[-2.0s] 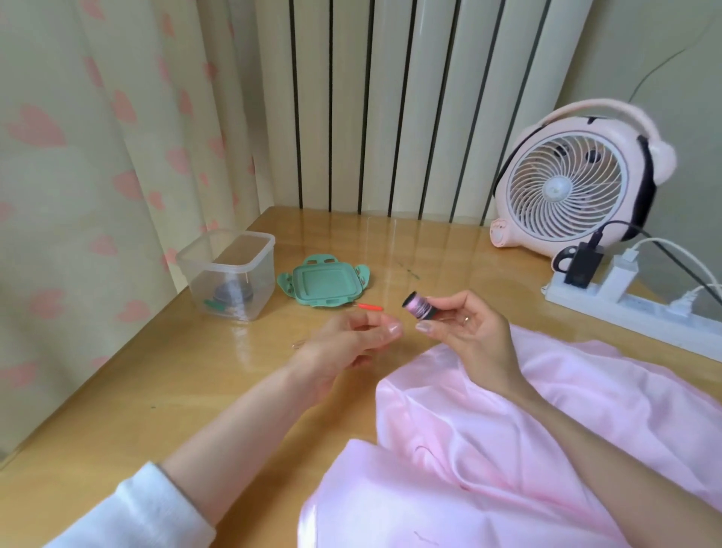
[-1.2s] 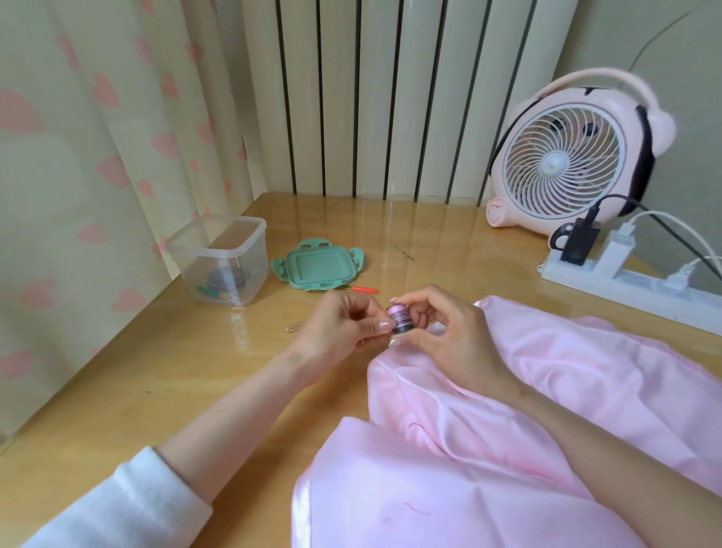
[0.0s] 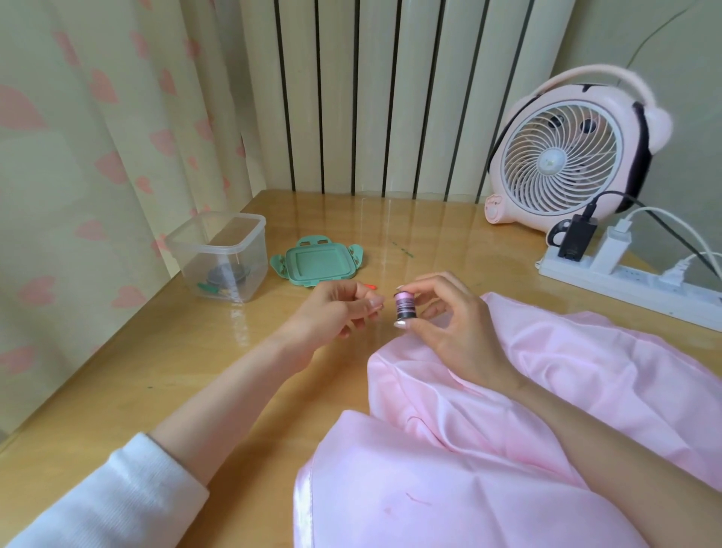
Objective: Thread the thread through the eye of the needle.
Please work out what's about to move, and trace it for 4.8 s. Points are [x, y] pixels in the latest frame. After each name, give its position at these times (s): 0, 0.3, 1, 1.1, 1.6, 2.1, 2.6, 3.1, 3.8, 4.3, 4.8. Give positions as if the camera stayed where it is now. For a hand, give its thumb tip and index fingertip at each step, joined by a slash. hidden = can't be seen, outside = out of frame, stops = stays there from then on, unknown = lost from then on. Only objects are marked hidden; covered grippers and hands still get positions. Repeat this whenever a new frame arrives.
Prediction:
small black spool of pink thread: [405, 306] [404, 305] [414, 308] [417, 305] [446, 283] [438, 283] [431, 286] [412, 307] [405, 326] [404, 288] [356, 265]
length of pink thread: hidden hidden [304, 234] [288, 228] [356, 246] [420, 263] [433, 257] [402, 159] hidden hidden hidden
left hand: [381, 300]/[378, 310] [377, 294]/[378, 305] [234, 204]/[231, 199] [187, 187]/[176, 178] [169, 210]/[146, 199] [435, 282]/[434, 293] [426, 249]/[426, 255] [390, 13]/[402, 18] [278, 178]/[272, 188] [372, 226]/[372, 221] [355, 252]/[358, 257]
right hand: [399, 323]/[400, 295] [402, 319]/[393, 291] [411, 314]/[409, 276] [411, 312]/[414, 273] [443, 285]/[441, 273] [431, 296]/[430, 270] [421, 296]/[439, 261] [406, 315]/[416, 277] [404, 335]/[404, 297] [414, 303]/[402, 253] [359, 274]/[360, 275]

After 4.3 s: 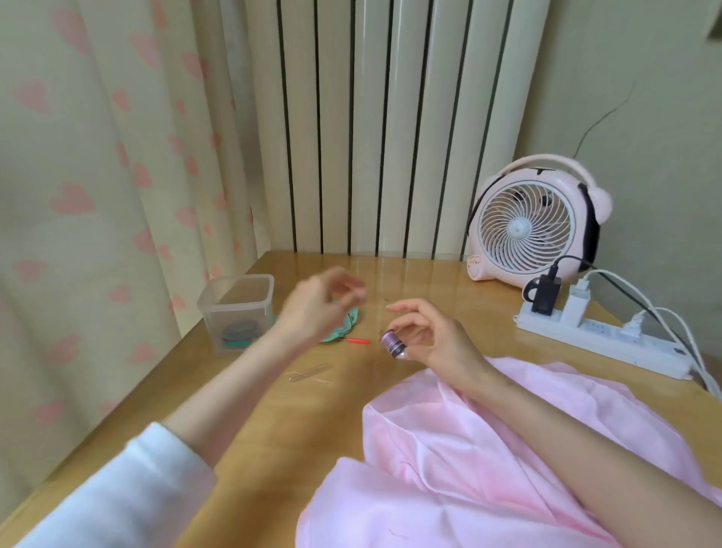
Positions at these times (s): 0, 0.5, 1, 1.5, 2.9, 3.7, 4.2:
small black spool of pink thread: [393, 343] [352, 325] [364, 292] [375, 286] [383, 297] [366, 313] [366, 343]
red-handled seam ripper: [354, 340] [358, 341] [392, 303] [389, 309] [393, 313] [402, 301] [397, 355]
length of pink thread: hidden hidden hidden hidden [366, 314] [365, 359] hidden
left hand: [364, 292]/[364, 287] [350, 313]/[353, 317] [355, 283]/[362, 294] [365, 281]/[375, 291] [373, 294]/[381, 301] [364, 315]/[363, 314] [370, 329]/[352, 349]
right hand: [402, 357]/[390, 313] [355, 330]/[355, 330] [392, 303]/[398, 304] [383, 324]/[388, 314] [383, 333]/[392, 315] [394, 314]/[404, 305] [363, 354]/[346, 315]

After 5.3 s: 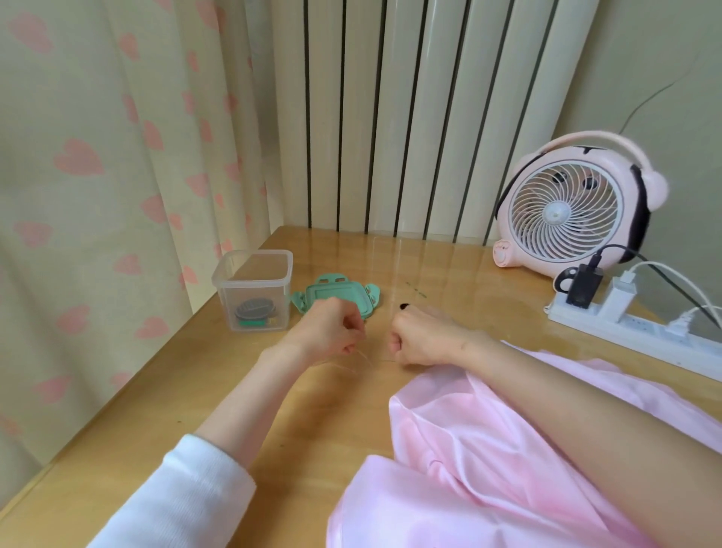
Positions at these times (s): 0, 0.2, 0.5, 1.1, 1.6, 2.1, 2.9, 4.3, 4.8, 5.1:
length of pink thread: [361, 354] hidden hidden hidden hidden [379, 360] [354, 360] hidden hidden hidden
left hand: [354, 335]/[359, 338] [362, 342]/[375, 342] [364, 363]/[375, 358] [372, 364]/[380, 353] [382, 359]/[377, 353] [373, 340]/[372, 339] [360, 323]/[356, 325] [379, 362]/[372, 348] [379, 336]/[375, 334] [368, 331]/[368, 328]
right hand: [399, 347]/[394, 354] [409, 342]/[400, 346] [421, 356]/[412, 362] [414, 348]/[410, 356] [418, 346]/[413, 347] [398, 357]/[406, 349] [394, 359]/[402, 356] [410, 347]/[412, 349] [415, 347]/[405, 347] [409, 344]/[396, 345]

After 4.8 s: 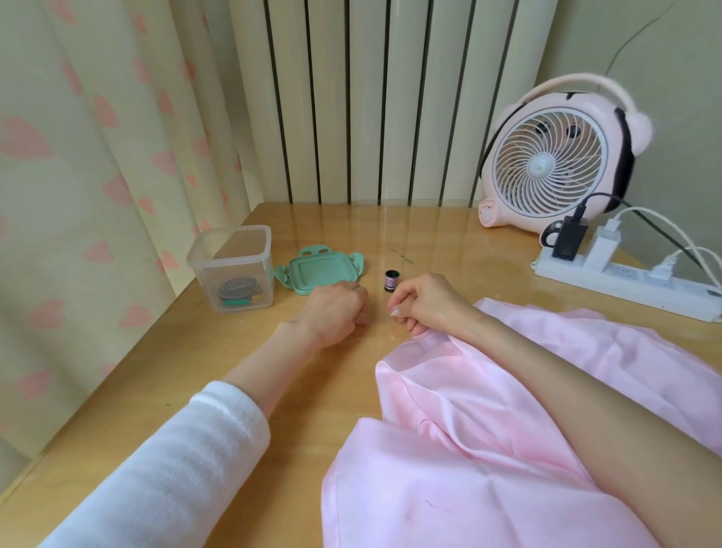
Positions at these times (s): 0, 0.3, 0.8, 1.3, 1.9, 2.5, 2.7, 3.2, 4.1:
sewing needle: hidden hidden hidden hidden hidden hidden [366, 323] [366, 304] [364, 256]
clear plastic tube cap: [303, 332] [303, 332] [303, 332] [303, 332] [317, 331] [338, 329] [327, 318] stops
left hand: [365, 304]/[362, 303] [354, 301]/[354, 297] [358, 309]/[349, 300] [359, 310]/[355, 310] [378, 340]/[349, 319] [360, 322]/[357, 319] [360, 313]/[359, 303] [332, 295]/[336, 291] [360, 249]/[352, 241]
right hand: [402, 312]/[392, 313] [396, 309]/[383, 312] [392, 308]/[396, 305] [400, 301]/[400, 305] [392, 304]/[385, 304] [386, 303]/[386, 306] [378, 303]/[379, 303] [392, 299]/[395, 293] [380, 274]/[368, 262]

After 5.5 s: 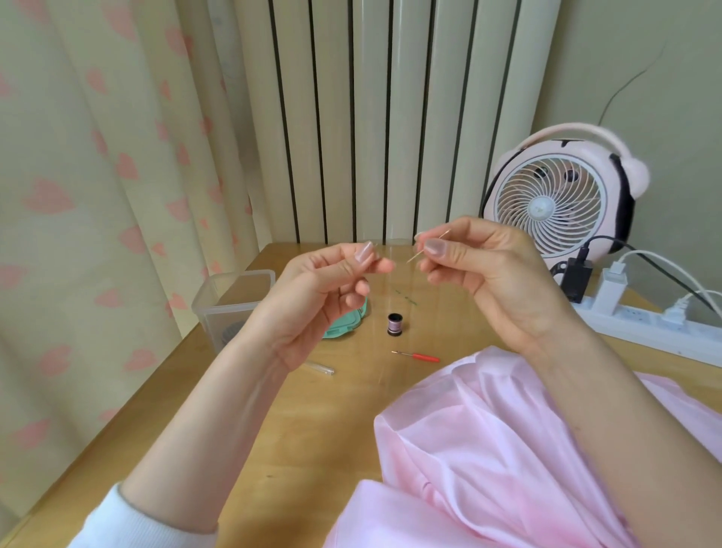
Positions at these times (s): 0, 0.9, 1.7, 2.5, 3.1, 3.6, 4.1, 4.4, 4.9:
length of pink thread: [378, 258] [403, 223] [406, 232] [409, 237] [413, 243] [406, 253] [399, 264] stops
sewing needle: [428, 246] [430, 217] [415, 247] [427, 204] [454, 197] [449, 210] stops
left hand: [376, 256]/[381, 262] [418, 238]/[411, 234] [402, 219]/[410, 231] [430, 210]/[417, 216] [449, 212]/[436, 220] [445, 215]/[438, 222] [436, 213]/[424, 222] stops
right hand: [426, 247]/[421, 243] [455, 218]/[445, 203] [404, 273]/[415, 265] [435, 213]/[432, 207] [479, 212]/[489, 226] [471, 219]/[486, 240] [472, 232]/[483, 239] [467, 227]/[485, 237] [459, 231]/[478, 237]

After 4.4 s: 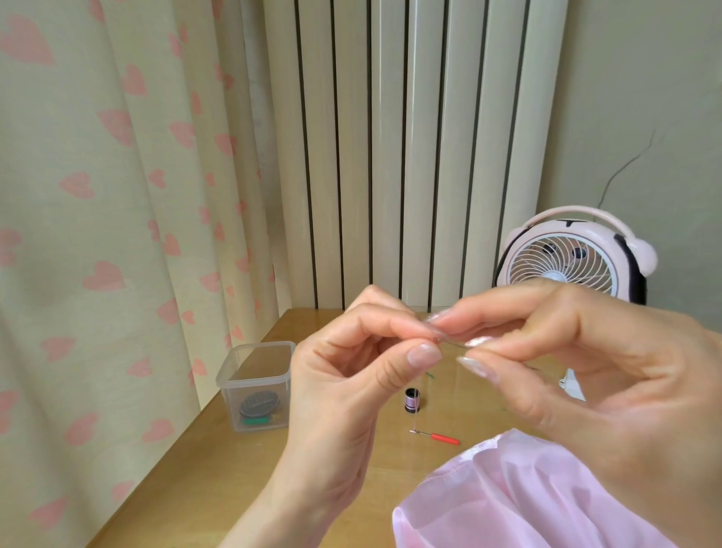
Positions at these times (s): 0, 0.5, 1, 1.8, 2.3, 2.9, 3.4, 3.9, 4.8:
length of pink thread: [416, 388] [417, 388] [415, 389] [440, 346] [416, 342] [385, 348] [405, 358] [427, 427] [446, 441]
sewing needle: [458, 345] [457, 346] [454, 347] [465, 358] [471, 343] [471, 404] [451, 451] [426, 512] [448, 495]
left hand: [449, 348]/[440, 342] [447, 348]/[441, 345] [446, 349]/[441, 348] [449, 346]/[437, 353] [387, 336]/[389, 346] [325, 308]/[323, 313] [397, 358]/[390, 368] [412, 365]/[409, 374] [423, 356]/[422, 374]
right hand: [475, 360]/[491, 370] [469, 363]/[485, 373] [465, 355]/[479, 370] [449, 352]/[472, 371] [451, 350]/[467, 362] [467, 421]/[487, 416] [412, 370]/[394, 343] [429, 358]/[420, 356] [429, 345]/[431, 355]

